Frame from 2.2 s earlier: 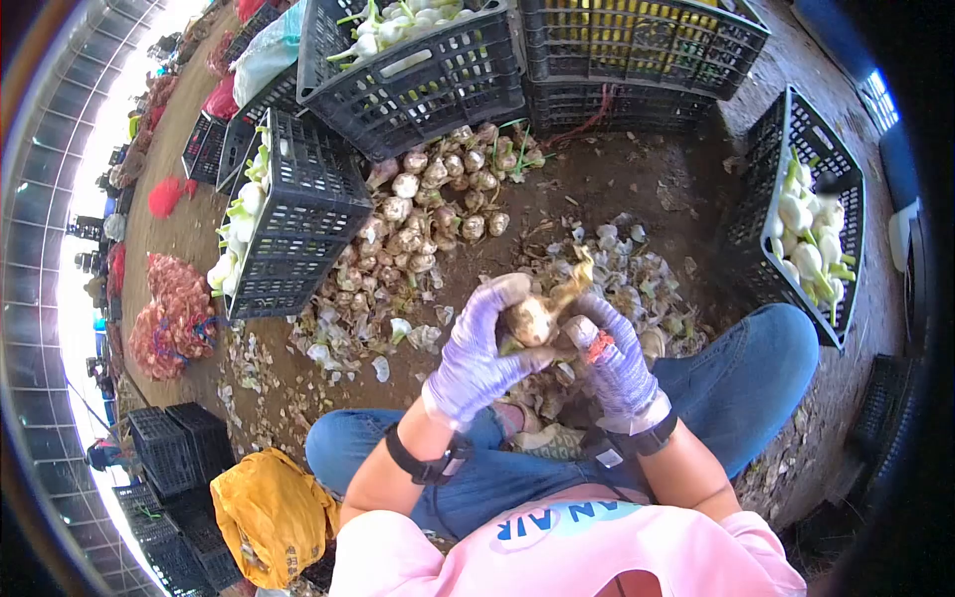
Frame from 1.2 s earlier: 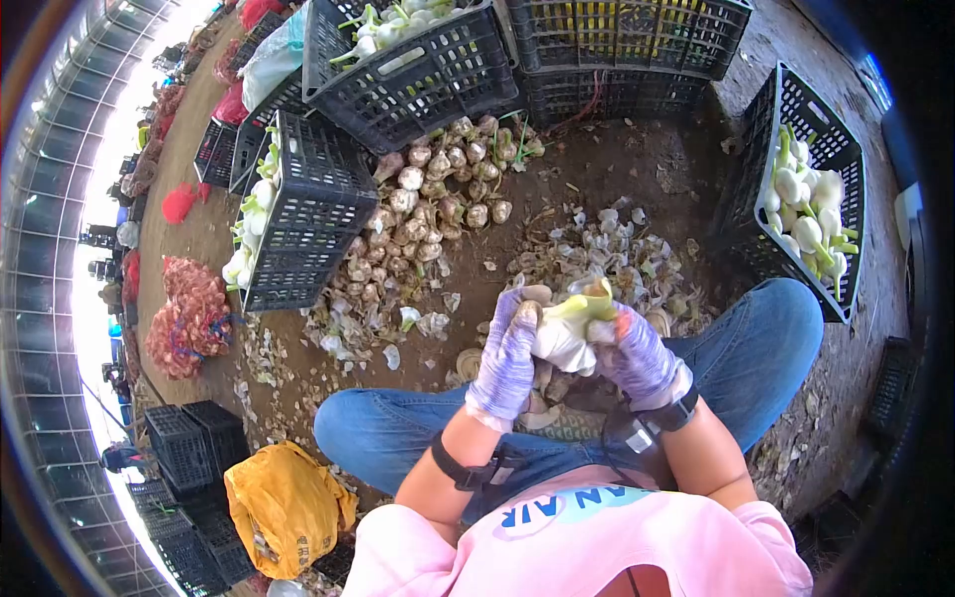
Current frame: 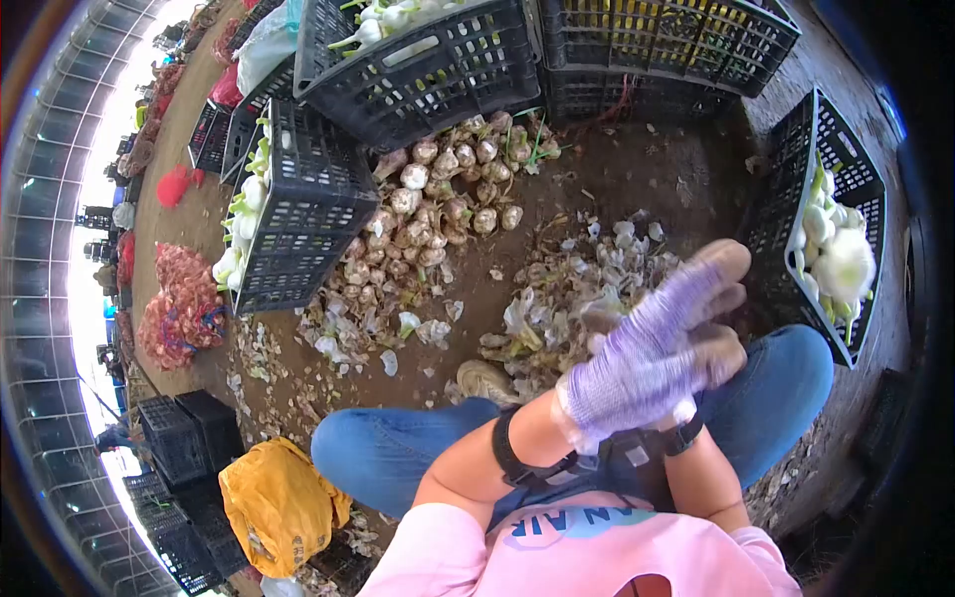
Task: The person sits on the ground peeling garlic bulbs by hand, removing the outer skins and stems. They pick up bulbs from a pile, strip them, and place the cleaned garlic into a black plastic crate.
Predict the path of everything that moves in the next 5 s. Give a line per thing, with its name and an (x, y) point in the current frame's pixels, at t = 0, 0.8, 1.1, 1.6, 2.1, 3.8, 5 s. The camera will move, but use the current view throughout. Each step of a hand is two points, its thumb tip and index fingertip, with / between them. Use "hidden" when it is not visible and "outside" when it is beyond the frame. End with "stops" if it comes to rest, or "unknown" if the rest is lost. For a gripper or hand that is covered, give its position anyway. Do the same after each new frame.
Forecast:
garlic bulb: (510, 216) (528, 236) (580, 350) (591, 402) (586, 393) (802, 225) hidden
garlic bulb: (485, 221) (485, 221) (485, 221) (485, 221) (485, 221) (485, 221) (576, 371)
left hand: (731, 355)/(719, 254) (548, 252)/(532, 227) (590, 383)/(577, 300) (590, 419)/(589, 347) (550, 355)/(568, 335) (714, 311)/(700, 233) (592, 402)/(580, 333)
right hand: (593, 354)/(586, 332) (594, 314)/(594, 292) (607, 340)/(596, 313) (623, 397)/(610, 371) (664, 378)/(625, 367) (582, 347)/(580, 332) (605, 350)/(593, 329)

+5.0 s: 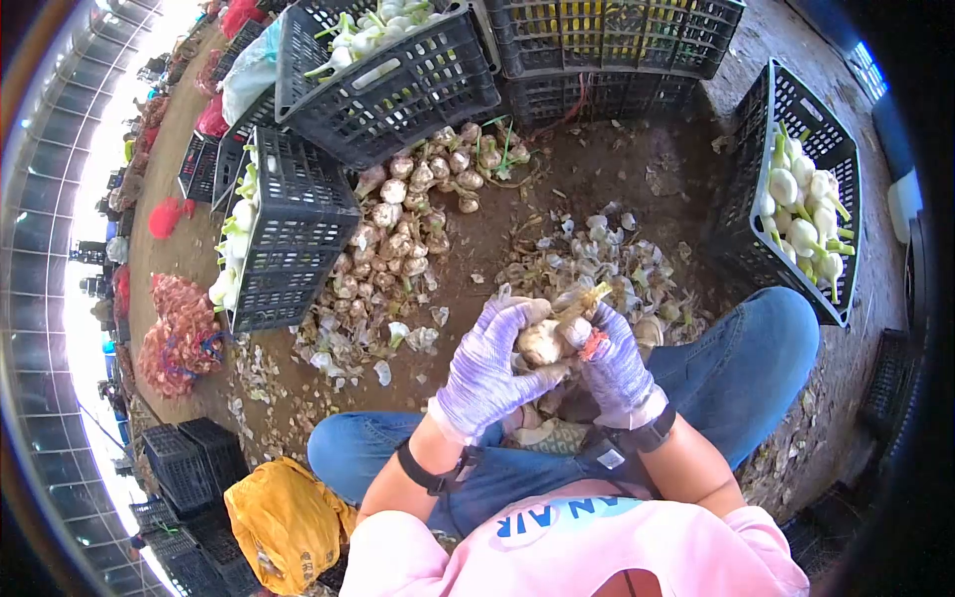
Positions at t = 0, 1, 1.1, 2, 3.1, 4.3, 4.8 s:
garlic bulb: (540, 343) (537, 331) (532, 326) (533, 344) (482, 276) (509, 336) (520, 378)
garlic bulb: (469, 201) (469, 201) (469, 201) (469, 201) (469, 201) (535, 315) (545, 349)
left hand: (561, 373)/(540, 307) (518, 319)/(529, 299) (518, 334)/(524, 291) (554, 376)/(527, 306) (457, 253)/(472, 254) (555, 344)/(537, 286) (559, 378)/(544, 321)
right hand: (568, 323)/(557, 306) (598, 327)/(571, 322) (603, 321)/(576, 316) (558, 349)/(562, 336) (530, 365)/(529, 353) (568, 314)/(558, 294) (570, 340)/(559, 326)

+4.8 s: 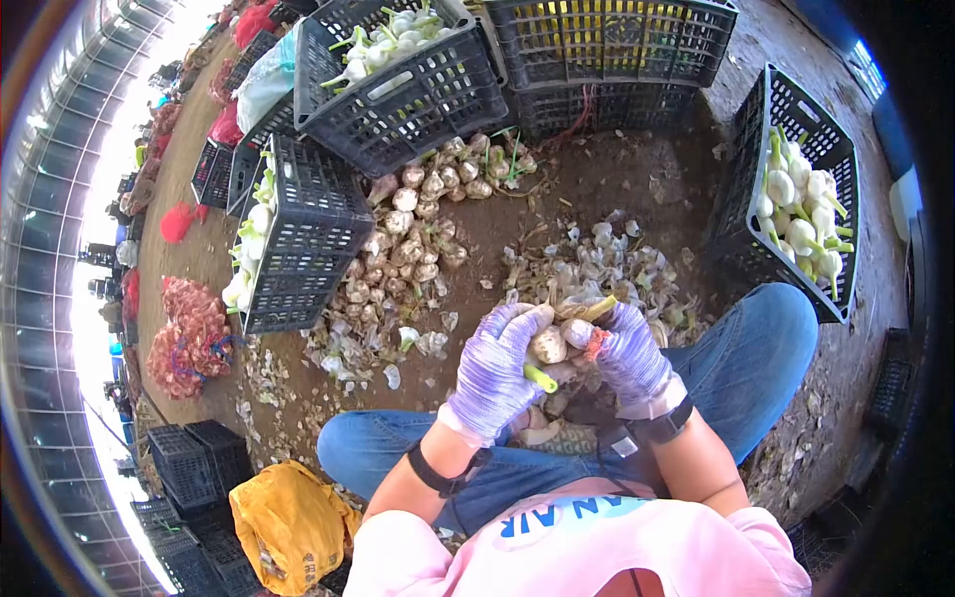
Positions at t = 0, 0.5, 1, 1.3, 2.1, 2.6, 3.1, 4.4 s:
garlic bulb: (525, 367) (514, 365) (526, 359) (520, 375) (516, 370) (512, 383) (527, 369) (506, 371)
garlic bulb: (549, 343) (533, 325) (528, 312) (543, 328) (544, 337) (527, 337) (541, 326) (533, 330)
left hand: (562, 370)/(547, 313) (497, 305)/(540, 311) (526, 318)/(516, 295) (529, 338)/(526, 302) (563, 362)/(539, 312) (512, 327)/(532, 309) (524, 325)/(539, 305) (503, 329)/(513, 306)
right hand: (572, 330)/(562, 318) (577, 337)/(566, 316) (560, 330)/(558, 299) (574, 310)/(573, 296) (570, 322)/(559, 305) (573, 349)/(564, 320) (607, 309)/(562, 307) (573, 327)/(567, 311)

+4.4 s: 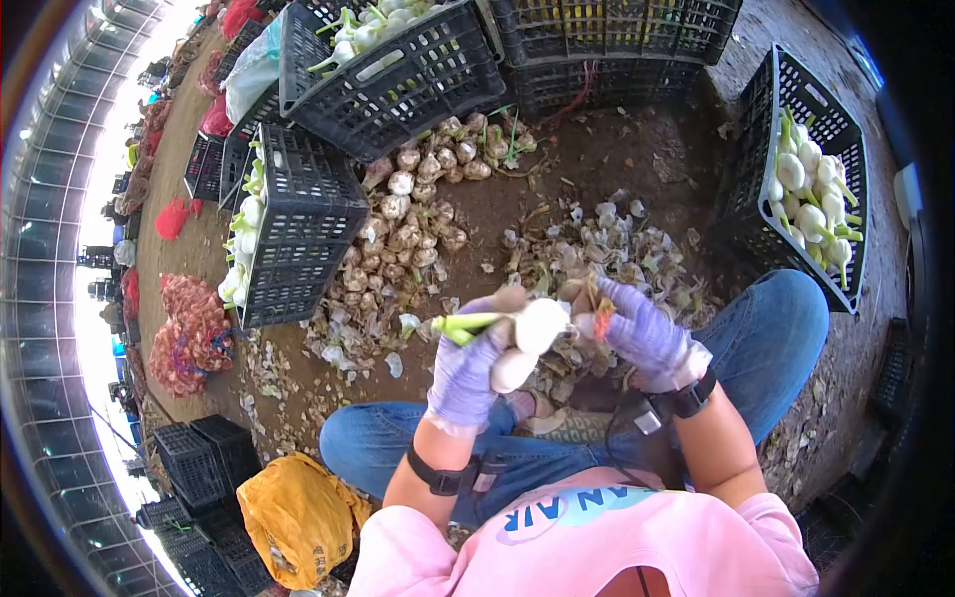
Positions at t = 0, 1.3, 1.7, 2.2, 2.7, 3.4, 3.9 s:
garlic bulb: hidden (399, 228) (427, 215) (535, 335) (545, 347) stops
left hand: (508, 324)/(518, 298) (409, 224)/(395, 218) (447, 225)/(423, 201) (557, 382)/(522, 302) (559, 392)/(527, 310) (563, 380)/(521, 320) (560, 391)/(523, 325)
right hand: (582, 319)/(575, 302) (554, 302)/(553, 283) (553, 283)/(551, 282) (565, 325)/(554, 300) (580, 353)/(565, 327) (573, 330)/(567, 308) (579, 333)/(566, 312)

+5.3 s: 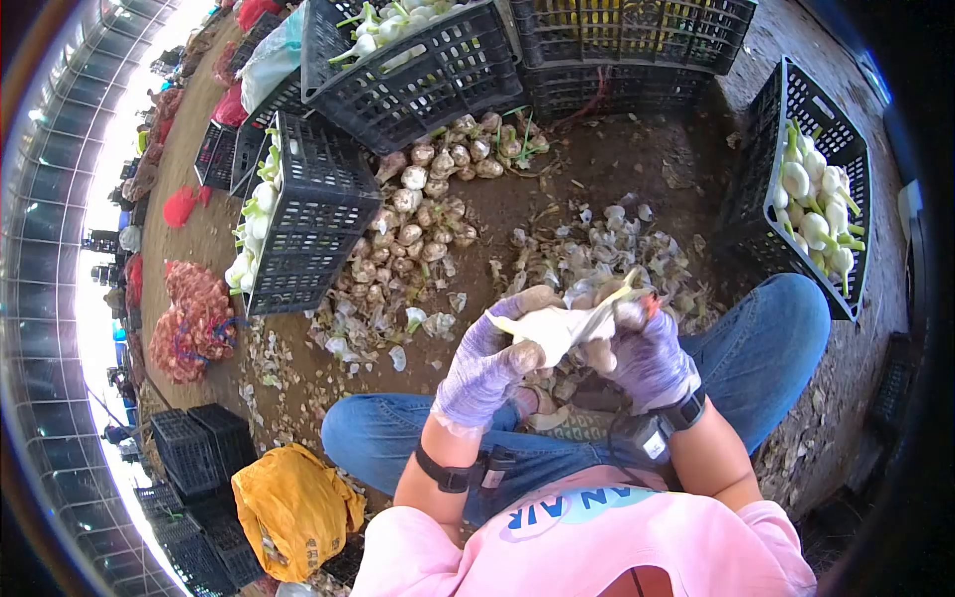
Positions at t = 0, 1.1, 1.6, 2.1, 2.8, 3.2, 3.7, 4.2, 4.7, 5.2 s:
garlic bulb: (543, 334) (557, 331) (537, 332) (752, 184) hidden hidden hidden hidden hidden hidden
garlic bulb: hidden hidden hidden hidden (458, 226) (548, 283) (561, 338) (562, 333) (552, 325) (553, 317)
left hand: (539, 353)/(540, 295) (541, 362)/(534, 295) (505, 344)/(528, 296) (728, 278)/(699, 173) (478, 239)/(463, 221) (560, 311)/(544, 252) (579, 373)/(555, 310) (578, 366)/(555, 302) (529, 316)/(553, 295) (564, 326)/(546, 286)
right hand: (628, 310)/(590, 313) (576, 335)/(575, 307) (656, 252)/(648, 243) (604, 280)/(566, 239) (583, 276)/(579, 270) (578, 276)/(569, 263) (593, 330)/(581, 314) (593, 335)/(577, 313) (579, 334)/(575, 313) (586, 315)/(580, 293)

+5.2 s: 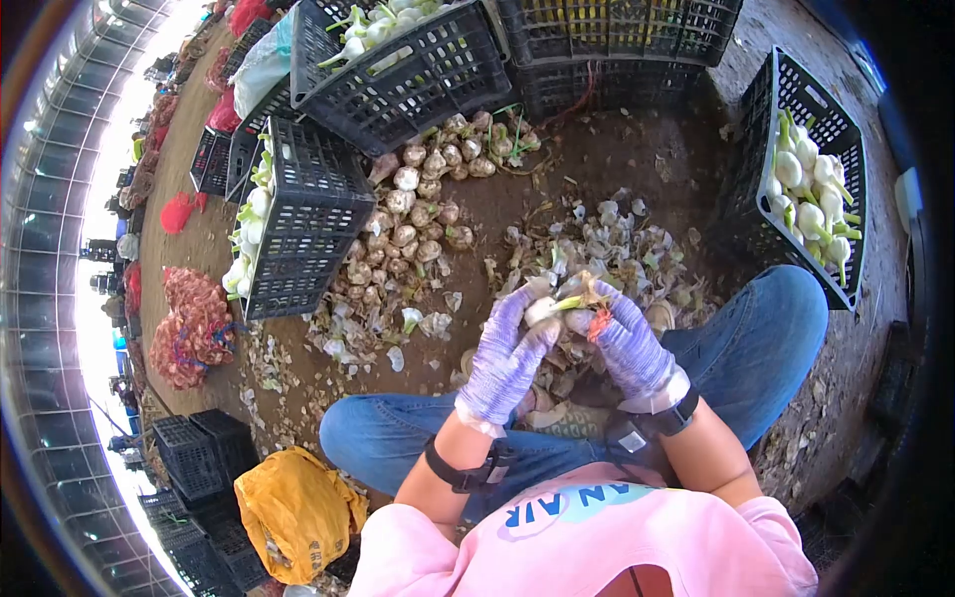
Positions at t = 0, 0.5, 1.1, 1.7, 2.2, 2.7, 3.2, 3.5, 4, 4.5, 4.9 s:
garlic bulb: (543, 313) (544, 320) (547, 329) (543, 326) (535, 321) (538, 322) (541, 330) (541, 327) (542, 333) (534, 338) (537, 329)
left hand: (554, 323)/(536, 283) (545, 343)/(533, 287) (569, 363)/(534, 299) (527, 331)/(526, 302) (517, 318)/(517, 294) (508, 327)/(512, 302) (515, 340)/(514, 310) (563, 355)/(534, 291) (559, 362)/(532, 301) (497, 312)/(540, 310) (509, 307)/(524, 291)
right hand: (576, 310)/(571, 289) (586, 307)/(575, 297) (572, 334)/(572, 319) (575, 319)/(580, 311) (542, 366)/(558, 308) (585, 305)/(586, 280) (602, 289)/(587, 284) (572, 320)/(563, 299) (575, 328)/(563, 315) (559, 349)/(554, 333) (563, 334)/(550, 324)

